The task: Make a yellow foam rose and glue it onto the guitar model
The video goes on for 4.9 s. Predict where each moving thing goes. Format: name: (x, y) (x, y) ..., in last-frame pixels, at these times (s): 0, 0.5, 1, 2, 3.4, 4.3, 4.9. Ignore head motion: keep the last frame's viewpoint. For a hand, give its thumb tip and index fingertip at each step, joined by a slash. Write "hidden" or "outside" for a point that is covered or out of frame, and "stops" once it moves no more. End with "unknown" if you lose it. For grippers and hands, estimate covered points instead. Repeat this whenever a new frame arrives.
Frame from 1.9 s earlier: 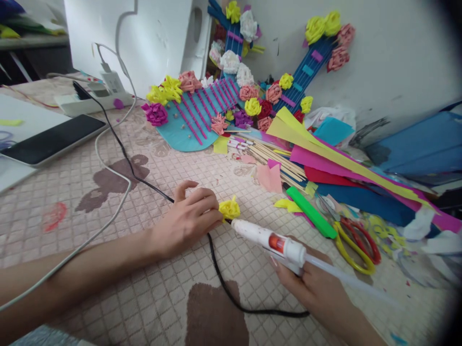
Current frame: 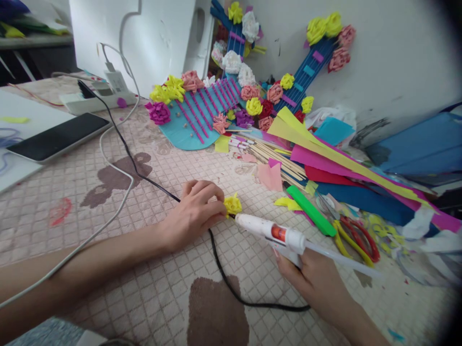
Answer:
white hot glue gun: (276, 234) (277, 233) (278, 234) (277, 235) (267, 183) (258, 178) (259, 177)
yellow foam rose: (232, 205) (233, 205) (234, 204) (235, 206) (221, 195) (228, 211) (228, 212)
left hand: (226, 214)/(226, 215) (226, 213)/(225, 210) (228, 213)/(234, 195) (234, 218)/(241, 190) (218, 204)/(225, 184) (222, 219)/(234, 199) (222, 220)/(235, 199)
right hand: (277, 252)/(278, 257) (279, 251)/(278, 254) (281, 252)/(279, 248) (286, 252)/(288, 258) (266, 202)/(266, 192) (260, 201)/(263, 188) (264, 201)/(267, 187)

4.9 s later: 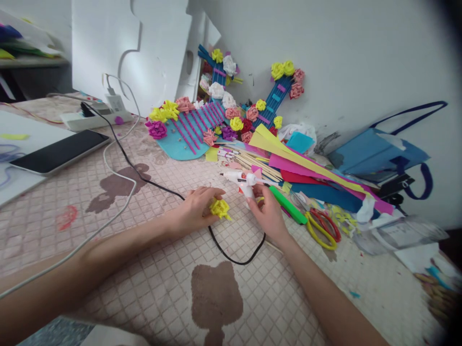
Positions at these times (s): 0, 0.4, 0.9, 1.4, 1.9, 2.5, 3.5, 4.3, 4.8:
wooden skewer: (274, 247) (274, 247) (274, 247) (274, 247) (274, 247) (274, 247) (303, 264) (261, 228) (260, 225)
left hand: (216, 216)/(225, 197) (216, 216)/(225, 197) (216, 217)/(225, 198) (218, 216)/(225, 198) (218, 214)/(223, 192) (218, 215)/(225, 194) (218, 213)/(227, 196) (218, 221)/(232, 203) (218, 221)/(232, 204)
right hand: (249, 198)/(250, 187) (251, 200)/(254, 191) (259, 205)/(256, 202) (236, 222)/(228, 222) (246, 217)/(246, 219) (261, 210)/(258, 215) (284, 251)/(285, 248) (251, 229)/(243, 231) (246, 228)/(237, 229)

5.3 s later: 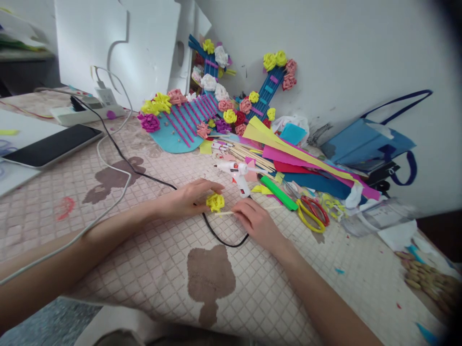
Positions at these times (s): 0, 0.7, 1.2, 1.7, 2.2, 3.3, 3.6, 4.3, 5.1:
wooden skewer: (247, 211) (246, 212) (246, 213) (249, 215) (254, 216) (250, 217) (250, 217) (251, 219) (252, 221)
left hand: (209, 206)/(223, 192) (209, 209)/(224, 194) (209, 212)/(224, 194) (209, 211)/(224, 196) (210, 212)/(223, 196) (209, 208)/(210, 205) stops

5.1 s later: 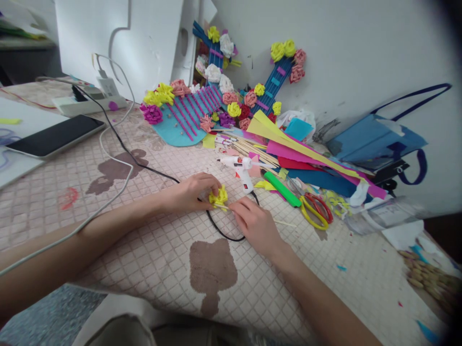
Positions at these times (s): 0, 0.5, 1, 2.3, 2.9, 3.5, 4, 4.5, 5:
wooden skewer: (256, 215) (256, 218) (258, 220) (260, 222) (261, 220) (260, 222) (259, 224) stops
right hand: (236, 212)/(228, 211) (237, 212)/(229, 211) (238, 213)/(230, 212) (243, 214)/(238, 218) (246, 215)/(239, 217) (242, 215)/(241, 218) (242, 217)/(243, 220) (242, 215)/(242, 221) (246, 217)/(246, 223)

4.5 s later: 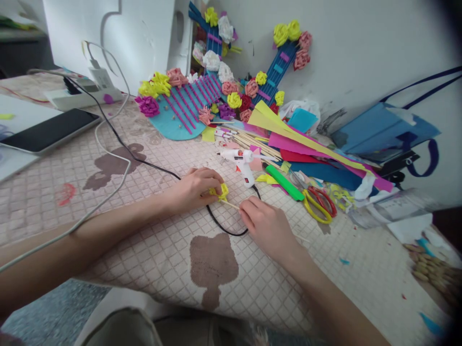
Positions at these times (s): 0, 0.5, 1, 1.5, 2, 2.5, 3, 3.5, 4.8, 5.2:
yellow foam rose: (221, 191) (221, 192) (219, 191) (218, 188) (218, 188) (217, 186) stops
wooden skewer: (260, 218) (257, 217) (262, 213) (263, 212) (262, 212) (266, 207) (268, 200) (269, 203) (271, 210) (273, 211)
left hand: (217, 196)/(220, 196) (217, 196)/(220, 196) (217, 195)/(223, 186) (215, 192)/(223, 182) (215, 193)/(224, 182) (214, 190)/(223, 180) stops
right hand: (243, 210)/(243, 216) (247, 212)/(247, 218) (255, 210)/(253, 213) (256, 209)/(254, 212) (254, 208)/(252, 211) (258, 205)/(256, 207) (263, 198)/(259, 203) (259, 201)/(259, 202) (258, 203)/(255, 207) (258, 205)/(255, 209)

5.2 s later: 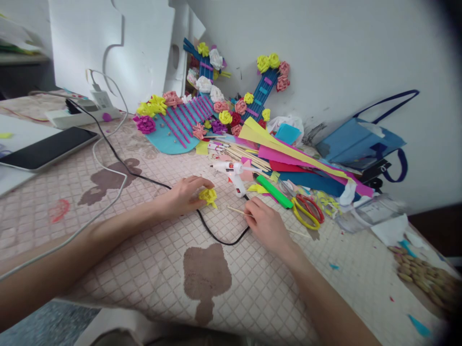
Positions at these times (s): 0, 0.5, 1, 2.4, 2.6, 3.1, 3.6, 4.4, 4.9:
yellow foam rose: (209, 196) (208, 196) (208, 196) hidden (206, 220) (202, 204) (202, 219) stops
wooden skewer: (263, 219) (263, 219) (261, 217) (248, 222) (246, 224) (246, 218) stops
left hand: (205, 199)/(213, 190) (205, 200)/(213, 190) (205, 200)/(213, 191) (219, 207)/(207, 215) (218, 204)/(203, 217) (210, 191)/(210, 192) (218, 206)/(212, 209) (217, 208)/(211, 208) (216, 203)/(208, 211)
right hand: (250, 214)/(247, 218) (249, 212)/(246, 217) (246, 211)/(244, 215) (237, 215)/(235, 223) (230, 221)/(227, 223) (236, 215)/(232, 215) (236, 214)/(230, 214) (237, 213)/(232, 216) (234, 215)/(228, 215)

